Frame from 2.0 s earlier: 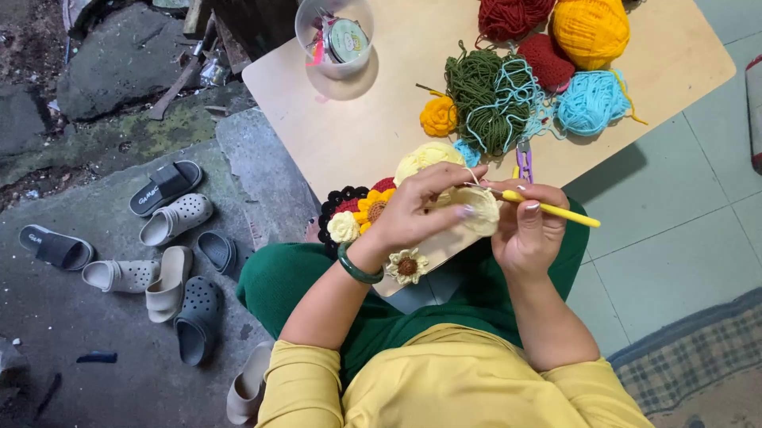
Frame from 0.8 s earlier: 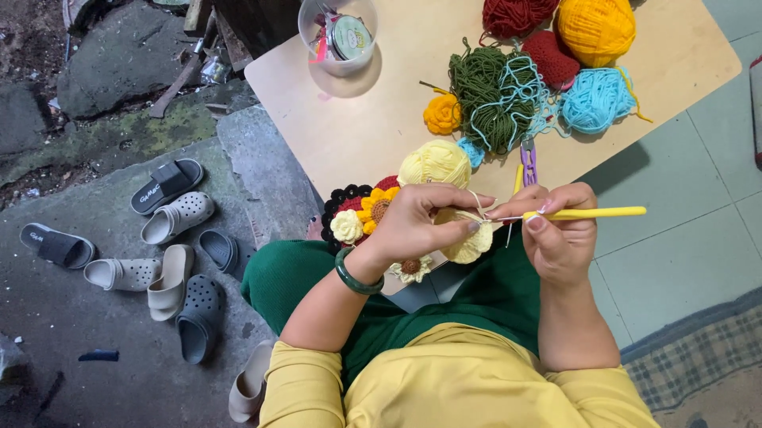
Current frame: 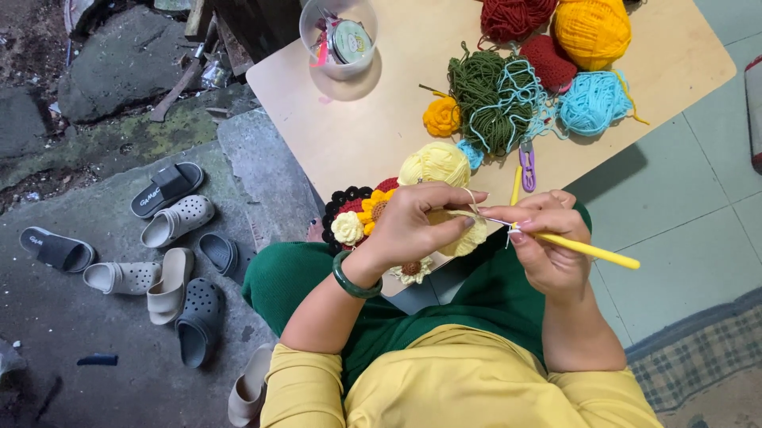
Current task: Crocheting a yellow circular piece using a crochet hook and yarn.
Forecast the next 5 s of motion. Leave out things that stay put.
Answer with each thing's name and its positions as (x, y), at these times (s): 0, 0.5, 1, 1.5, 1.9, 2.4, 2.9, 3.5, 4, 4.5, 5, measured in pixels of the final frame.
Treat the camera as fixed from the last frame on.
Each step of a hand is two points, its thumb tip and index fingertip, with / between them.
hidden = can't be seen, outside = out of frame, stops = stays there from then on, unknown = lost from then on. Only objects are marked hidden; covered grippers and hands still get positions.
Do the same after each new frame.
yellow-handled crochet hook: (560, 241) (536, 256) (537, 271) (534, 278) (537, 272) (555, 263) (533, 277) (564, 228) (548, 248) (542, 265) (564, 247)
pale yellow crocheted circle: (463, 233) (462, 221) (474, 225) (489, 231) (484, 243) (472, 243) (457, 240) (475, 238) (472, 240) (487, 240) (469, 233)
left hand: (470, 220)/(480, 198) (472, 209)/(479, 187) (479, 216)/(483, 185) (494, 225)/(495, 180) (492, 235)/(497, 191) (480, 227)/(487, 193) (465, 218)/(485, 187) (490, 231)/(498, 193) (492, 230)/(498, 190) (507, 231)/(505, 188) (488, 224)/(494, 178)
right hand: (511, 233)/(522, 232) (496, 235)/(505, 236) (501, 242)/(507, 245) (508, 256)/(505, 250) (509, 254)/(502, 252) (527, 247)/(520, 249) (509, 253)/(498, 262) (544, 220)/(541, 219) (518, 233)/(514, 230) (516, 246)/(506, 250) (538, 241)/(531, 243)

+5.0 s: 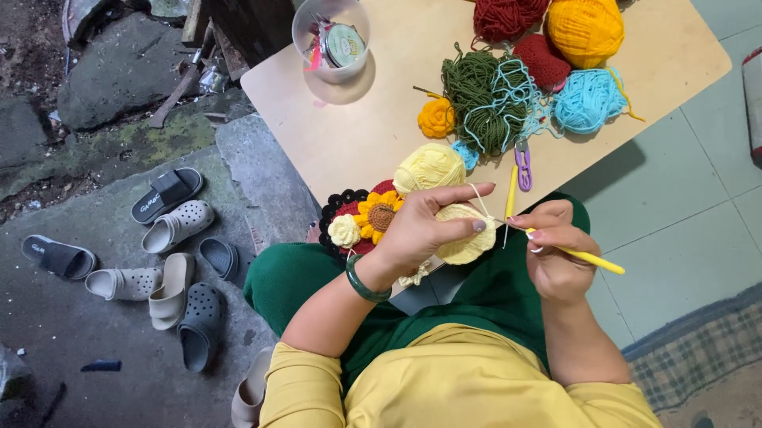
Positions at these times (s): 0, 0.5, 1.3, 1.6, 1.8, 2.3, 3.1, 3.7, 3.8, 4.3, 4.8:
yellow-handled crochet hook: (560, 246) (572, 244) (569, 228) (579, 230) (585, 238) (548, 279) (575, 270) (563, 277) (573, 256) (560, 264) (550, 276)
pale yellow crocheted circle: (464, 234) (463, 244) (475, 247) (471, 250) (470, 249) (480, 231) (480, 240) (477, 231) (480, 230) (485, 249) (493, 248)
left hand: (483, 225)/(488, 178) (485, 239)/(502, 201) (495, 242)/(506, 208) (490, 247)/(505, 216) (490, 243)/(505, 212) (493, 230)/(495, 197) (496, 232)/(502, 187) (488, 232)/(504, 201) (488, 232)/(504, 204) (499, 241)/(516, 203) (519, 241)/(516, 198)
right hand: (534, 241)/(527, 243) (551, 243)/(544, 245) (554, 228)/(545, 229) (554, 235)/(547, 240) (547, 242)/(545, 246) (513, 260)/(516, 255) (547, 262)/(538, 260) (529, 256)/(519, 262) (547, 249)/(536, 252) (539, 255)/(529, 251) (527, 267)/(515, 262)

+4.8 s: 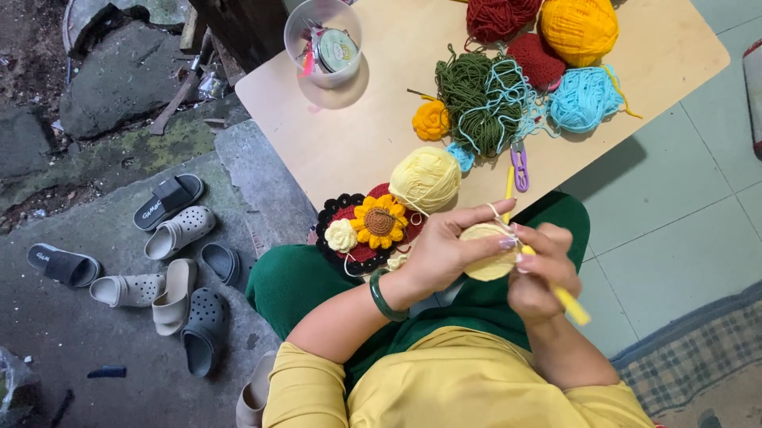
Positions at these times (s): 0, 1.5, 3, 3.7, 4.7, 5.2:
yellow-handled crochet hook: (548, 278) (578, 240) (544, 292) (587, 258) (574, 264) (571, 255)
pale yellow crocheted circle: (489, 251) (479, 247) (480, 234) (479, 243) (475, 246) (487, 250)
left hand: (516, 244)/(512, 200) (495, 241)/(504, 204) (494, 232)/(496, 189) (494, 238)/(501, 197) (500, 248)/(504, 200) (502, 247)/(507, 202)
right hand: (524, 270)/(513, 264) (565, 239)/(553, 242) (519, 261)/(514, 261) (574, 256)/(558, 257) (554, 263)/(545, 267) (551, 257)/(539, 252)

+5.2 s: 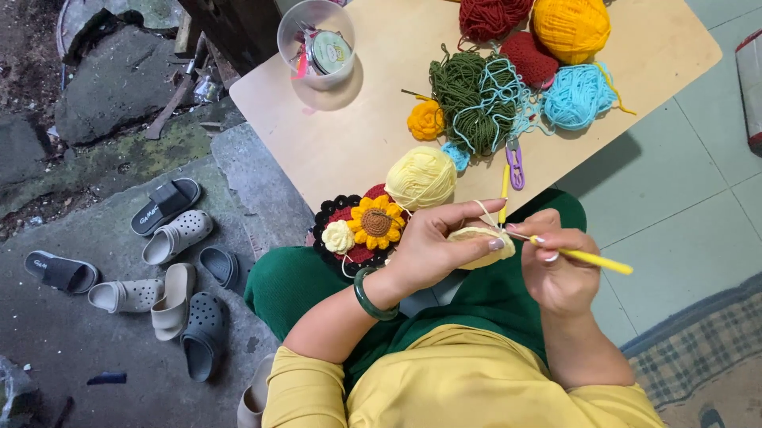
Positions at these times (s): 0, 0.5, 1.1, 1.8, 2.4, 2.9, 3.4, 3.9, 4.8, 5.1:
yellow-handled crochet hook: (566, 251) (582, 243) (591, 254) (538, 287) (582, 258) (526, 278) (560, 270) (573, 269) (564, 263) (571, 259)
pale yellow crocheted circle: (482, 247) (478, 244) (477, 243) (474, 227) (475, 234) (483, 240) (467, 239) (470, 246) (477, 248) (480, 250)
left hand: (497, 245)/(501, 199) (490, 236)/(500, 203) (486, 239)/(495, 215) (490, 229)/(486, 185) (487, 226)/(492, 192) (500, 238)/(499, 195) (494, 240)/(491, 191) (494, 252)/(499, 203) (499, 253)/(502, 210) (496, 245)/(502, 210)
right hand: (546, 254)/(534, 249) (558, 243)/(545, 246) (553, 249)/(542, 250) (513, 257)/(503, 257) (559, 252)/(543, 254) (514, 258)/(492, 260) (539, 258)/(526, 271) (551, 265)/(540, 272) (546, 262)/(538, 265) (551, 254)/(541, 258)

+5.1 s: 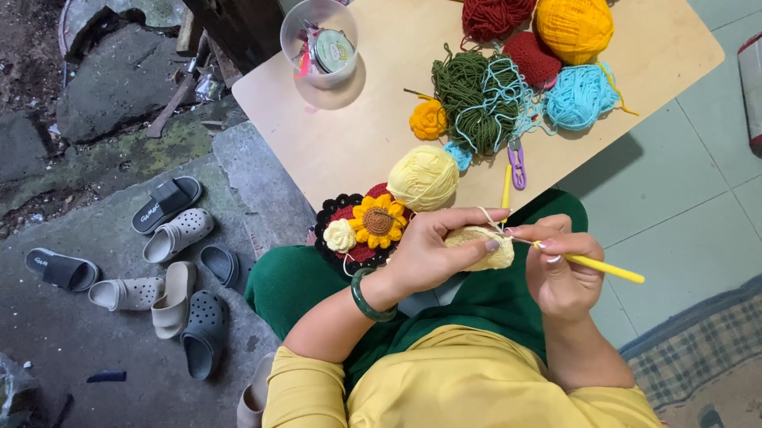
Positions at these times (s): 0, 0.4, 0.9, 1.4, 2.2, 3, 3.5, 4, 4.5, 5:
yellow-handled crochet hook: (573, 258) (590, 249) (557, 283) (576, 278) (533, 286) (584, 264) (566, 259) (586, 243) (595, 260) (570, 277)
left hand: (498, 244)/(504, 209) (493, 246)/(504, 215) (497, 235)/(497, 191) (496, 245)/(500, 199) (509, 246)/(510, 203) (497, 257)/(509, 215) (506, 253)/(513, 217) (497, 245)/(506, 219) (488, 242)/(503, 225) (494, 233)/(500, 215)
right hand: (553, 253)/(542, 257) (564, 252)/(555, 258) (527, 254)/(518, 260) (551, 265)/(535, 266) (516, 274)/(498, 270) (561, 262)/(550, 266) (545, 260)/(533, 255) (568, 240)/(557, 245) (558, 253)/(550, 256) (532, 257)/(527, 255)

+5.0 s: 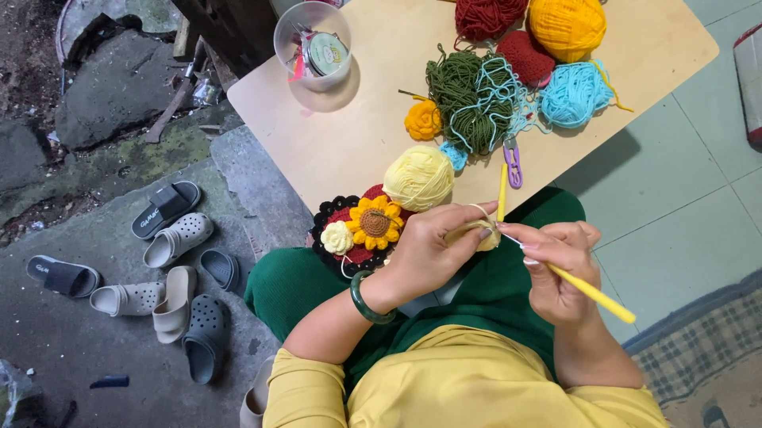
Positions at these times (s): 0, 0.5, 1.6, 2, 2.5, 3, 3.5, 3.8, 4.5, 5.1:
yellow-handled crochet hook: (566, 275) (545, 283) (528, 282) (557, 263) (577, 262) (576, 267) (565, 251) (568, 254) (589, 255) (539, 287)
pale yellow crocheted circle: (476, 235) (477, 233) (481, 242) (472, 244) (469, 252) (467, 250) (481, 251) (483, 249) (476, 245) (480, 235)
left hand: (490, 232)/(494, 214) (495, 233)/(495, 200) (507, 243)/(505, 200) (495, 245)/(492, 192) (495, 257)/(505, 205) (491, 255)/(502, 205) (502, 252)/(504, 208) (497, 243)/(501, 214) (485, 244)/(500, 217) (501, 237)/(499, 194)
right hand: (527, 256)/(523, 254) (514, 256)/(512, 252) (514, 274)/(493, 270) (535, 252)/(523, 263) (552, 257)/(543, 267) (553, 260)/(540, 270) (547, 253)/(539, 251) (542, 249)/(530, 250) (552, 250)/(544, 251) (519, 258)/(508, 259)

